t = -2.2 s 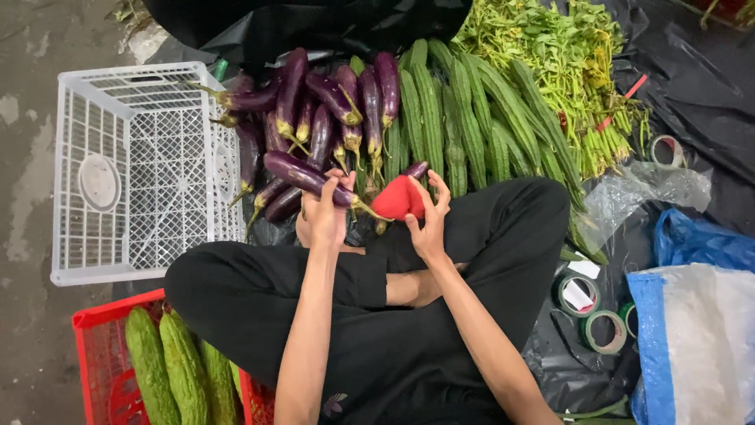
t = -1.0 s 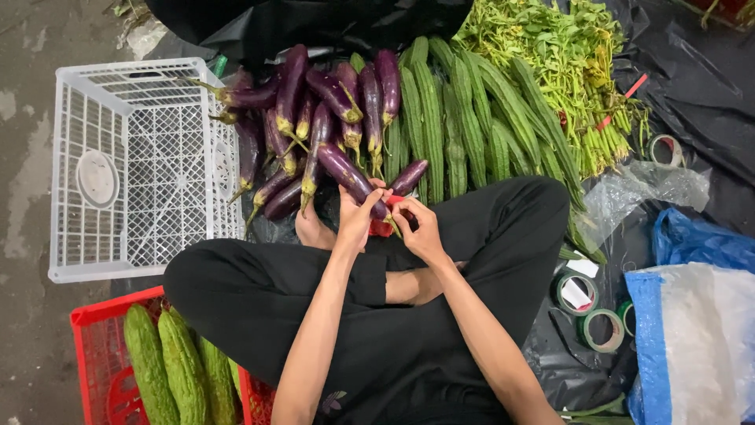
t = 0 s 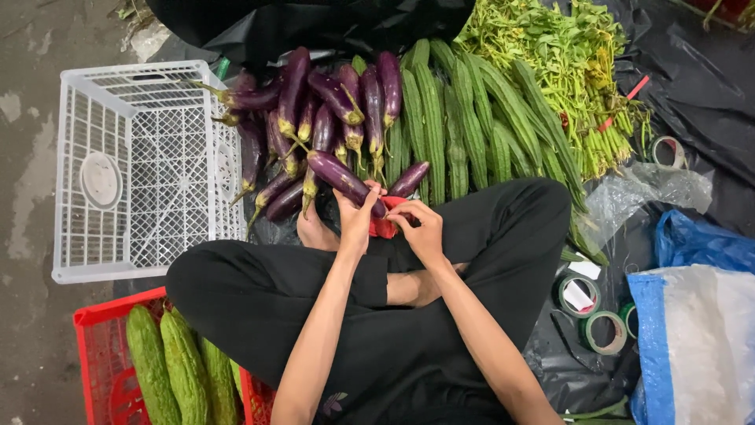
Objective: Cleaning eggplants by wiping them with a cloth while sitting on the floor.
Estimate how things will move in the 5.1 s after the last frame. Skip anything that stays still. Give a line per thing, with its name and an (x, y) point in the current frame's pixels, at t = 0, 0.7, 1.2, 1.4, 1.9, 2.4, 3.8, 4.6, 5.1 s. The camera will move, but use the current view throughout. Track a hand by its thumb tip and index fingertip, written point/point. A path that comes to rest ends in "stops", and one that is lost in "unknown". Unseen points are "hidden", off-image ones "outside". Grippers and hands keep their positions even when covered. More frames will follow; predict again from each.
long purple eggplant: (343, 181) (323, 182) (363, 170) (371, 180) (382, 200) (347, 185) hidden hidden hidden
slender curved purple eggplant: (408, 181) (408, 181) (408, 181) (408, 181) (408, 181) (408, 181) (408, 181) (398, 198) (412, 191)
red cloth: (386, 217) (384, 216) (390, 216) (390, 216) (390, 216) (390, 216) (383, 213) (434, 188) (458, 167)
left hand: (376, 190)/(350, 178) (335, 177)/(334, 179) (372, 182)/(340, 164) (381, 195)/(345, 169) (384, 219)/(373, 177) (349, 212)/(340, 177) (279, 153)/(275, 152) (389, 218)/(380, 206) (403, 211)/(395, 207)
right hand: (387, 216)/(390, 215) (411, 203)/(397, 197) (429, 190)/(416, 197) (440, 187)/(433, 181) (442, 189)/(450, 191) (409, 194)/(412, 179) (389, 223)/(385, 208) (439, 198)/(451, 171) (462, 173)/(453, 173)

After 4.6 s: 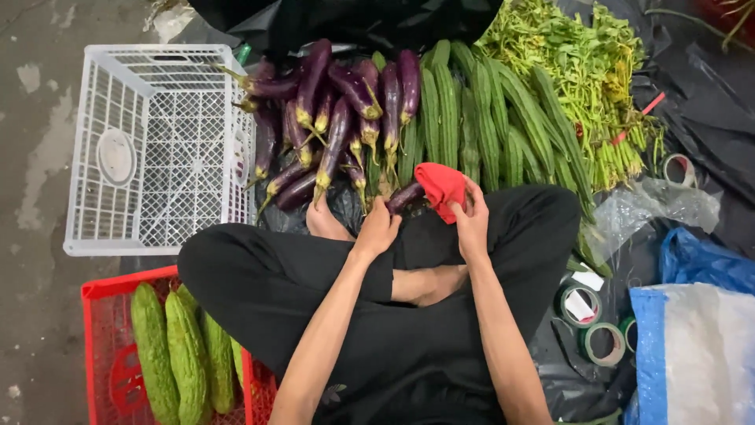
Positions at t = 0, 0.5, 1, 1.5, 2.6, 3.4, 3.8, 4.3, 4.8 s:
slender curved purple eggplant: (406, 196) (421, 190) (426, 222) (401, 217) (401, 213) (412, 214) (402, 176) (417, 192) (413, 203)
red cloth: (442, 189) (466, 171) (450, 208) (428, 229) (421, 214) (435, 212) (430, 189) (440, 171) (450, 167)
left hand: (395, 215)/(387, 203) (410, 209)/(402, 205) (419, 232)/(402, 241) (392, 209)/(387, 210) (387, 210)/(385, 208) (395, 200)/(392, 202) (418, 202)/(404, 218) (413, 227)/(409, 236) (406, 235)/(400, 243)
right hand: (447, 200)/(460, 173) (470, 177)/(462, 176) (466, 177)/(428, 202) (417, 248)/(404, 202) (410, 235)/(408, 219) (445, 208)/(411, 207) (427, 196)/(425, 170) (429, 181)/(429, 161) (433, 173)/(439, 156)

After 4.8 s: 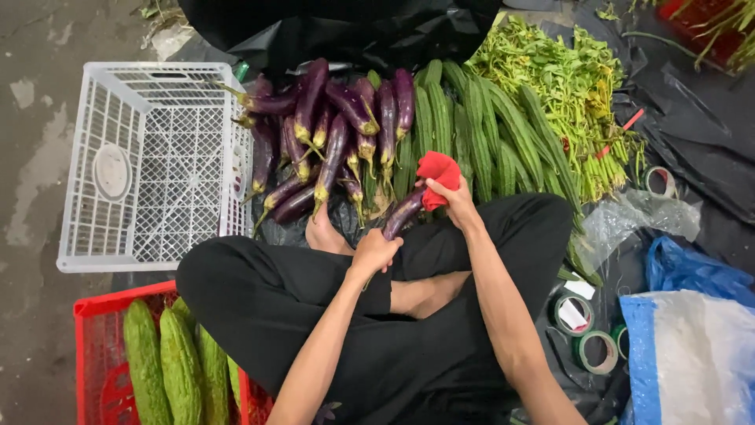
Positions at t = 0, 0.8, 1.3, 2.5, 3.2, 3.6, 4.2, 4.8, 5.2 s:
slender curved purple eggplant: (403, 213) (395, 198) (395, 205) (399, 204) (386, 206) (389, 200) (381, 196) (385, 199) (384, 204)
red cloth: (439, 177) (448, 174) (429, 183) (428, 181) (408, 184) (420, 181) (411, 195) (412, 209) (415, 201)
left hand: (398, 244)/(392, 252) (386, 231)/(385, 232) (387, 231)/(385, 233) (400, 227)/(395, 226) (392, 222)/(390, 201) (391, 221)/(387, 196) (389, 205)/(380, 199) (394, 211)/(382, 204) (395, 215)/(381, 211)
right hand: (423, 183)/(428, 167) (447, 173)/(460, 157) (419, 187)/(422, 177) (415, 188)/(426, 162) (409, 210)/(401, 183) (410, 205)/(415, 165) (403, 217)/(416, 167) (411, 222)/(409, 191) (413, 210)/(415, 185)

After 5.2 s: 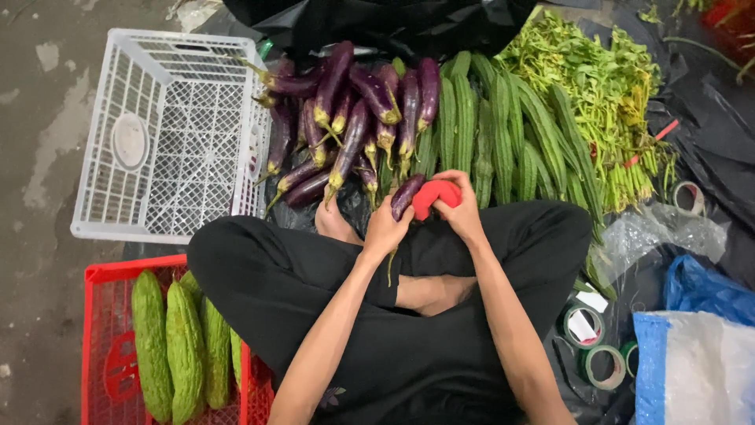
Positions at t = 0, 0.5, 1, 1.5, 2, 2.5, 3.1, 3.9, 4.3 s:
slender curved purple eggplant: (405, 196) (404, 203) (402, 198) (421, 198) (428, 202) (428, 205) (435, 201) (433, 218) (434, 222)
red cloth: (436, 196) (428, 190) (423, 200) (452, 180) (446, 192) (437, 199) (451, 190) (470, 188) (470, 192)
left hand: (415, 208)/(400, 203) (414, 224)/(404, 209) (411, 223)/(400, 198) (415, 227)/(415, 196) (419, 229)/(424, 213) (418, 231)/(420, 222) (425, 237)/(426, 227) (418, 245)/(422, 232) (418, 249)/(418, 226)
right hand: (434, 205)/(438, 180) (404, 215)/(426, 169) (425, 208)/(408, 189) (450, 182)/(452, 163) (442, 195)/(439, 175) (411, 221)/(417, 192) (455, 200)/(454, 180) (482, 182)/(461, 177) (467, 185)/(464, 197)

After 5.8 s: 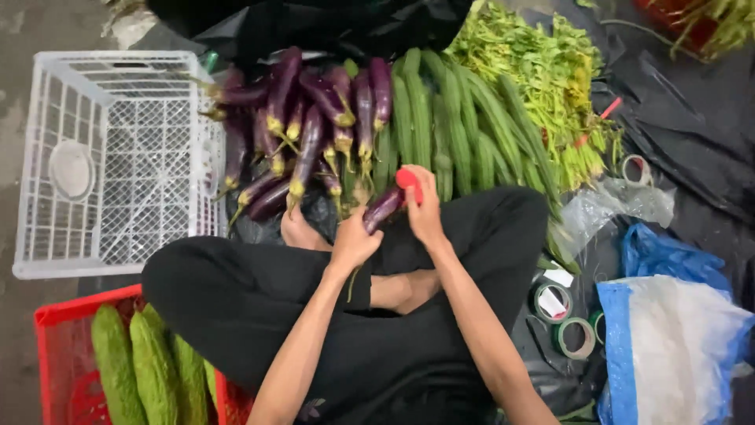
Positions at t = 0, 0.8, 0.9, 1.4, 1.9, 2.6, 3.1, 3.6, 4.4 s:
slender curved purple eggplant: (382, 208) (382, 215) (382, 213) (396, 215) (381, 202) (377, 208) (363, 203) (381, 201) (369, 222)
red cloth: (409, 183) (413, 187) (413, 187) (420, 183) (427, 185) (412, 185) (382, 213) (409, 191) (392, 224)
left hand: (378, 232)/(371, 214) (348, 206)/(376, 219) (347, 206)/(377, 221) (383, 214)/(389, 225) (356, 200)/(379, 221) (345, 202)/(379, 215) (331, 199)/(369, 210) (367, 201)/(375, 194) (369, 208)/(376, 207)
right hand: (406, 185)/(404, 167) (406, 184)/(427, 159) (408, 181)/(418, 164) (432, 170)/(422, 175) (431, 186)/(432, 169) (406, 181)/(405, 170) (368, 224)/(369, 209) (408, 189)/(412, 172) (369, 231)/(383, 199)

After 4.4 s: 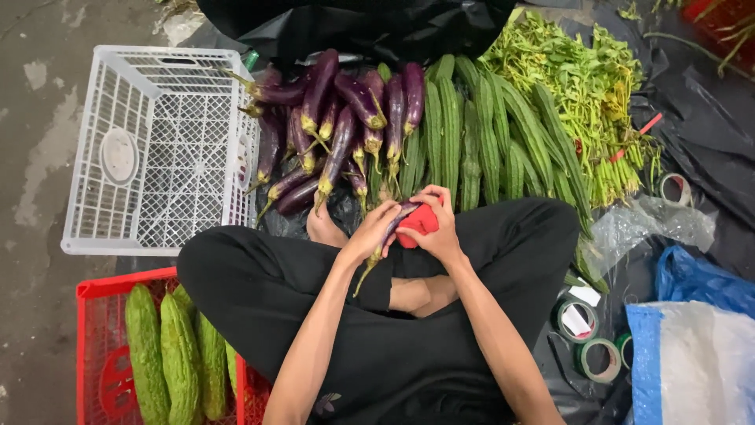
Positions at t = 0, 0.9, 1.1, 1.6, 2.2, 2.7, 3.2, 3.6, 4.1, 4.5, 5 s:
slender curved purple eggplant: (395, 221) (401, 229) (395, 222) (417, 236) (398, 221) (402, 234) (409, 237) (396, 235) (419, 226) (412, 207) (411, 202)
red cloth: (418, 223) (417, 208) (412, 214) (453, 195) (423, 211) (421, 221) (436, 202) (420, 222) (451, 201) (434, 195) (430, 202)
left hand: (396, 207)/(402, 207) (399, 206)/(408, 205) (392, 208)/(403, 205) (424, 232)/(425, 220) (392, 197)/(403, 201) (391, 209)/(413, 225) (389, 215)/(427, 224) (369, 205)/(410, 239) (412, 215)/(419, 225) (416, 242)/(408, 199) (400, 234)/(406, 198)
right hand: (394, 229)/(411, 198) (404, 209)/(415, 189) (387, 241)/(405, 201) (441, 191)/(464, 181) (409, 215)/(418, 199) (401, 224)/(418, 210) (424, 188)/(431, 185) (401, 229)/(415, 211) (443, 185)/(454, 190) (427, 190)/(440, 183) (415, 200)/(423, 189)

